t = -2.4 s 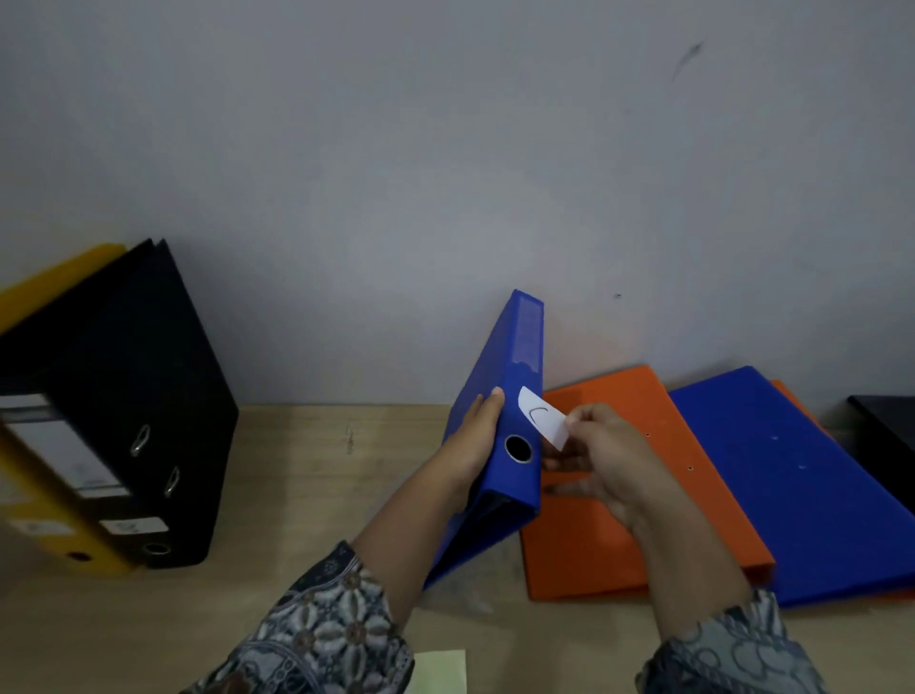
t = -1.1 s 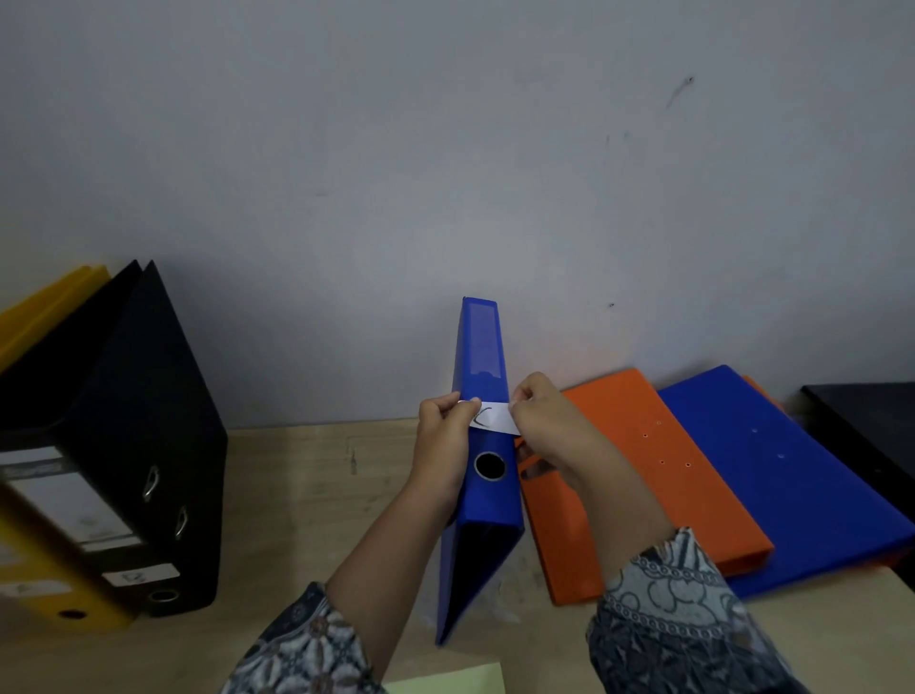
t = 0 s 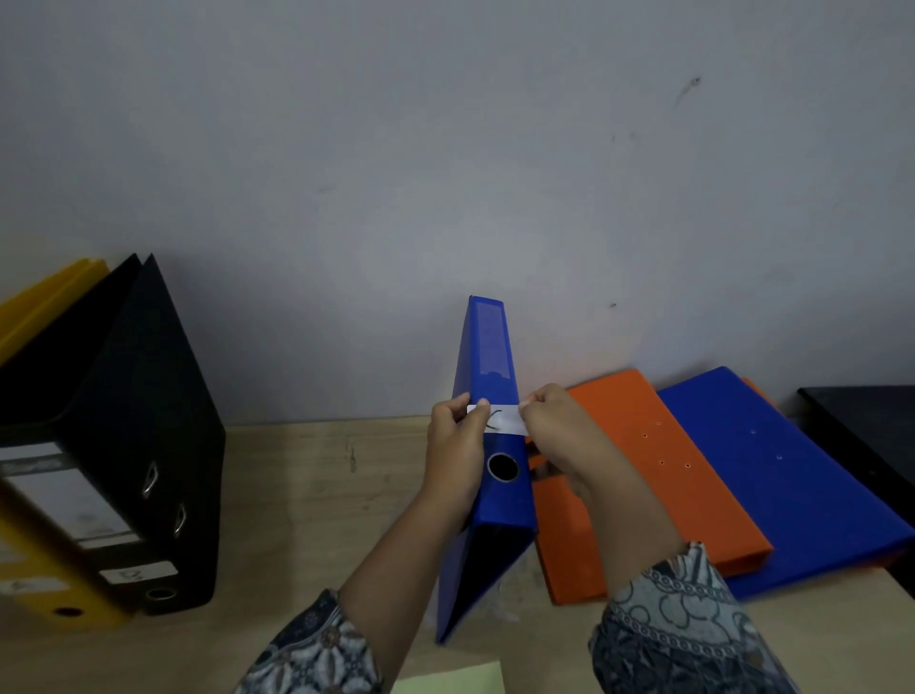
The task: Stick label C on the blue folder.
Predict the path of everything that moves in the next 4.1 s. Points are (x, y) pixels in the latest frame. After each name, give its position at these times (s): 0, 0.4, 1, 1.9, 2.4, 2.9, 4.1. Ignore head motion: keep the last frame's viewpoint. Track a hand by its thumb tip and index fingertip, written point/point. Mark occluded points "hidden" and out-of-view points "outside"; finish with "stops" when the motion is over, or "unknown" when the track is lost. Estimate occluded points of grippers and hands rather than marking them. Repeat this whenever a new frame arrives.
blue binder with clear spine pocket: (496, 444) (497, 443) (497, 442) (492, 442) (492, 442) (473, 438) (260, 469)
white label C: (500, 419) (500, 420) (500, 418) (493, 418) (495, 418) (476, 418) (276, 596)
left hand: (485, 397)/(476, 395) (472, 394)/(470, 412) (473, 390)/(469, 409) (465, 390)/(461, 410) (479, 395)/(458, 383) (466, 395)/(467, 396) (275, 589)/(234, 500)
right hand: (522, 404)/(513, 406) (524, 408)/(515, 410) (524, 407)/(518, 411) (515, 401)/(513, 407) (495, 398)/(516, 396) (478, 391)/(464, 408) (260, 573)/(280, 486)

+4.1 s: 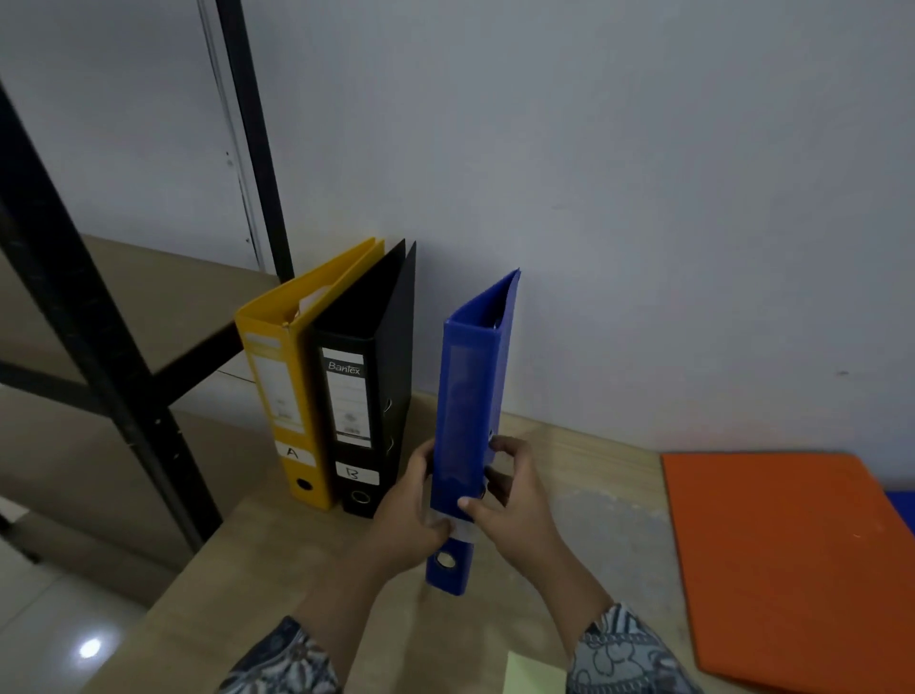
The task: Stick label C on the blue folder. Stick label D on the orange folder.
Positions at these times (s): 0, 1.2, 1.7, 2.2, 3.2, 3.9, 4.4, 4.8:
blue binder with clear spine pocket: (467, 422) (441, 393) stops
white label C: (456, 528) hidden (430, 491) stops
left hand: (464, 519)/(453, 437) (434, 449)/(428, 417) (435, 470)/(423, 430) (474, 578)/(467, 531) outside/(578, 674) stops
right hand: (457, 501)/(484, 439) (440, 470)/(463, 411) (436, 476)/(466, 423) (516, 547)/(513, 525) outside outside outside outside

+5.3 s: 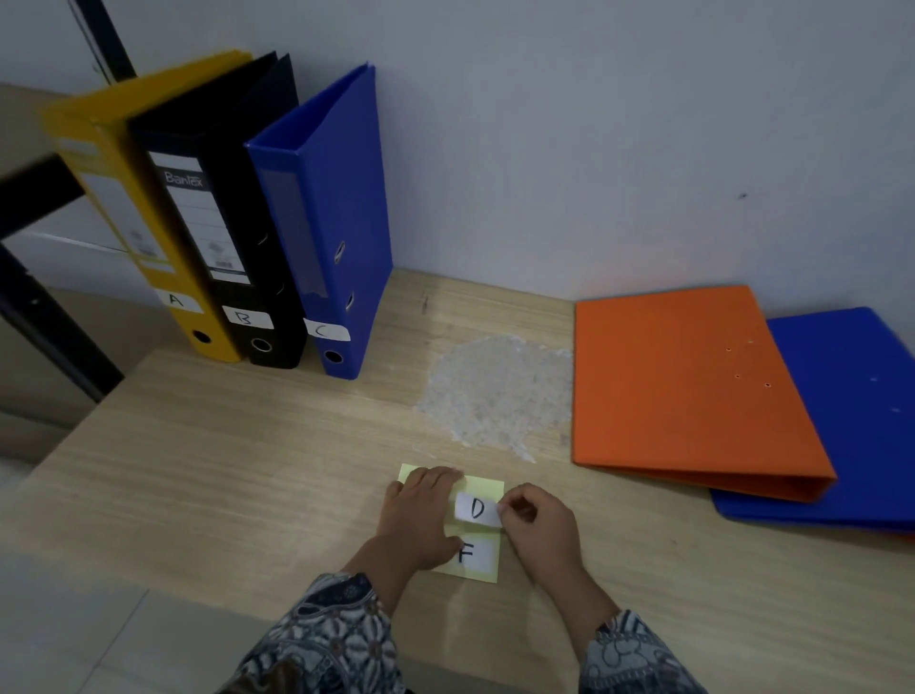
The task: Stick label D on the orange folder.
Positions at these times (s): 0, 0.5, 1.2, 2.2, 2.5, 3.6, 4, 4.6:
orange binder: (691, 386) (691, 386) (678, 391) (648, 321) (621, 312) (610, 317) stops
white label D: (478, 509) (660, 429) (788, 419) (704, 278) (651, 253) (623, 250) stops
left hand: (465, 533)/(460, 462) (534, 487)/(528, 423) (685, 461)/(664, 414) (687, 249)/(669, 300) (670, 229)/(643, 232) (609, 229)/(593, 225) (616, 217)/(595, 221) (607, 227)/(589, 223)
right hand: (501, 508)/(498, 510) (683, 449)/(684, 446) (813, 426)/(812, 436) (743, 273)/(738, 279) (691, 232)/(689, 238) (654, 224)/(653, 231) (649, 226)/(649, 232) (648, 227)/(672, 211)

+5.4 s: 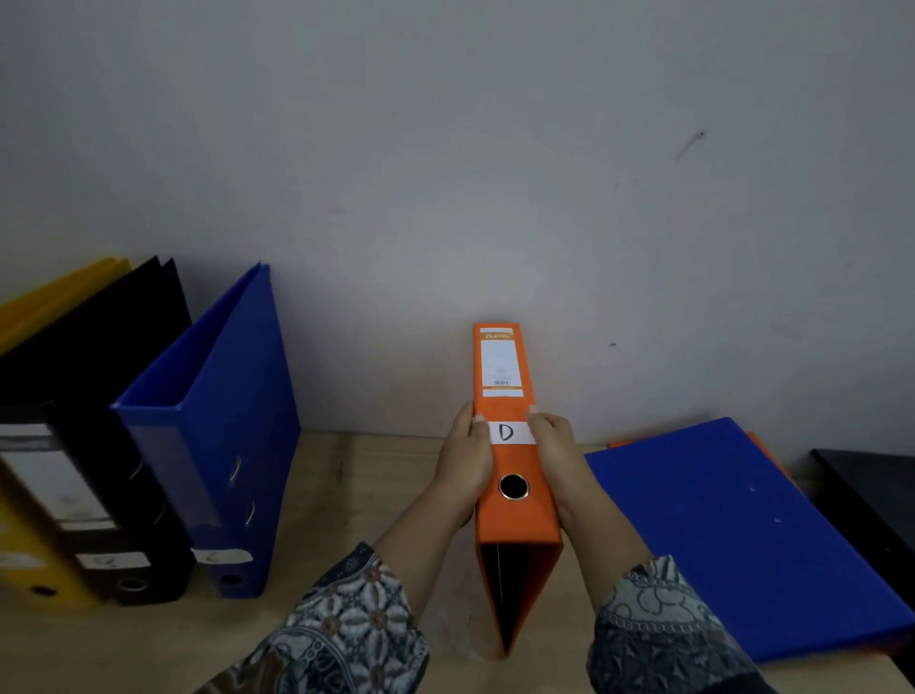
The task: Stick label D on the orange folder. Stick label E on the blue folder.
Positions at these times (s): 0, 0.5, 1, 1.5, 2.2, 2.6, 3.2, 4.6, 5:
orange binder: (512, 469) (442, 457) (383, 452) (321, 456) (309, 462) (308, 449) (323, 438) (308, 429) (308, 429)
white label D: (509, 432) (442, 448) (372, 474) (293, 523) (279, 572) (287, 562) (296, 544) stops
left hand: (481, 406)/(492, 398) (434, 422)/(423, 392) (364, 457)/(349, 411) (314, 548)/(266, 438) (292, 571)/(252, 484) (281, 567)/(271, 493) (298, 570)/(262, 499) outside outside
right hand: (528, 407)/(528, 413) (436, 428)/(439, 413) (379, 449)/(393, 418) (319, 493)/(339, 449) (283, 542)/(315, 473) (301, 540)/(317, 471) (300, 521)/(337, 465) outside outside

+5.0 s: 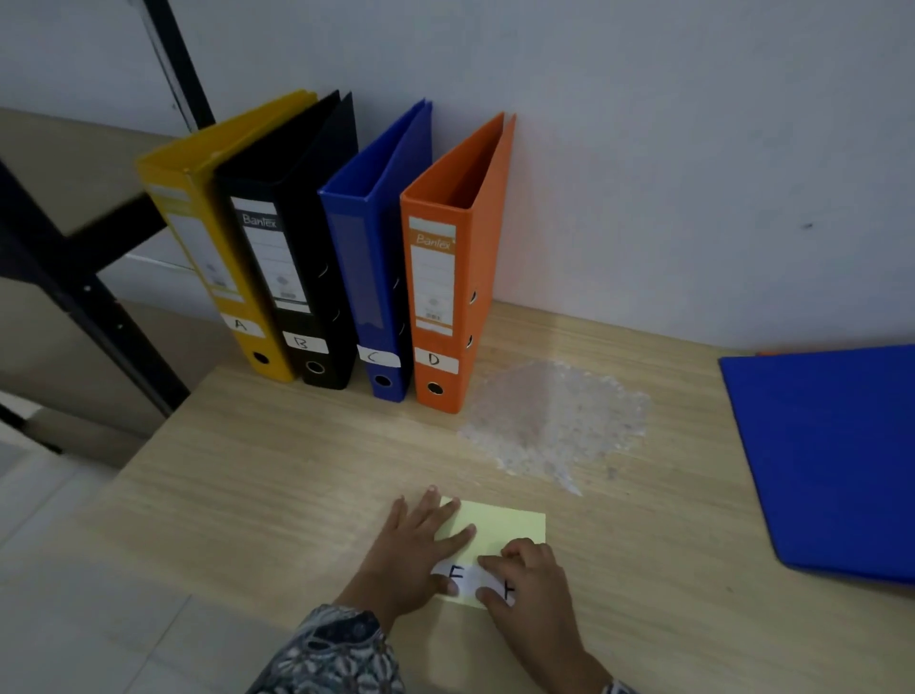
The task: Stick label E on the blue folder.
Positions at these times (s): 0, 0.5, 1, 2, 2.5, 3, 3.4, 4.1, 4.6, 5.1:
blue binder with white spine insert: (836, 461) (836, 461) (836, 461) (836, 461) (836, 461) (836, 461) (867, 473) (829, 414) (771, 366) (740, 346)
white label E: (457, 575) (457, 575) (455, 579) (488, 550) (669, 508) outside outside outside (881, 339) (865, 289)
left hand: (456, 587)/(452, 545) (459, 581)/(472, 518) (451, 598)/(472, 518) (447, 588)/(469, 514) (577, 509)/(576, 486) (823, 512)/(806, 477) (896, 532)/(869, 490) (894, 412)/(850, 415) (913, 312)/(881, 351) (816, 294)/(826, 314)
right hand: (476, 600)/(476, 577) (477, 588)/(475, 575) (478, 588)/(474, 578) (511, 547)/(509, 555) (696, 515)/(699, 522) outside outside outside outside (901, 299)/(897, 301)

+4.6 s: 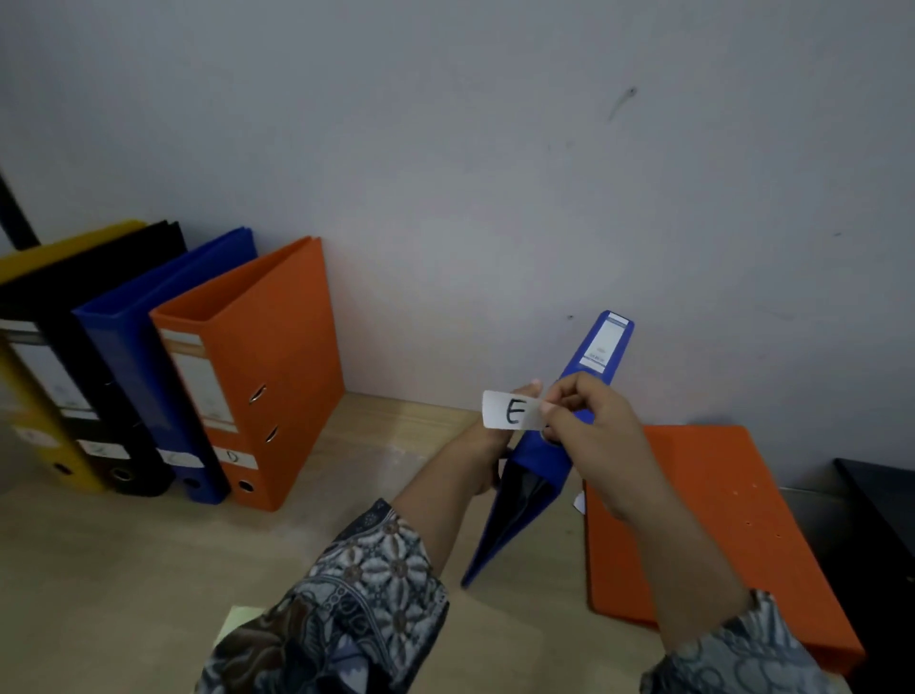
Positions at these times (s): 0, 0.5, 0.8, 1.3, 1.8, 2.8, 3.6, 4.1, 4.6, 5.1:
blue binder with white spine insert: (555, 436) (532, 417) (530, 419) (458, 434) (420, 433) (427, 432) (433, 434) (426, 431) (408, 426) (403, 403)
white label E: (513, 411) (540, 369) (524, 371) (444, 384) (402, 388) (406, 394) (416, 396) (406, 395) (379, 394) (358, 403)
left hand: (556, 387)/(557, 419) (513, 375)/(532, 390) (496, 340)/(542, 383) (426, 353)/(462, 383) (395, 375)/(406, 372) (390, 380)/(396, 364) (407, 374)/(407, 378) (384, 369)/(392, 383) (363, 367)/(386, 394) (359, 421)/(349, 348)
right hand: (543, 403)/(544, 407) (564, 375)/(560, 377) (546, 366)/(542, 365) (464, 372)/(464, 376) (419, 376)/(417, 377) (419, 376)/(422, 377) (417, 375)/(450, 367) (421, 380)/(438, 382) (388, 376)/(388, 390) (358, 348)/(374, 354)

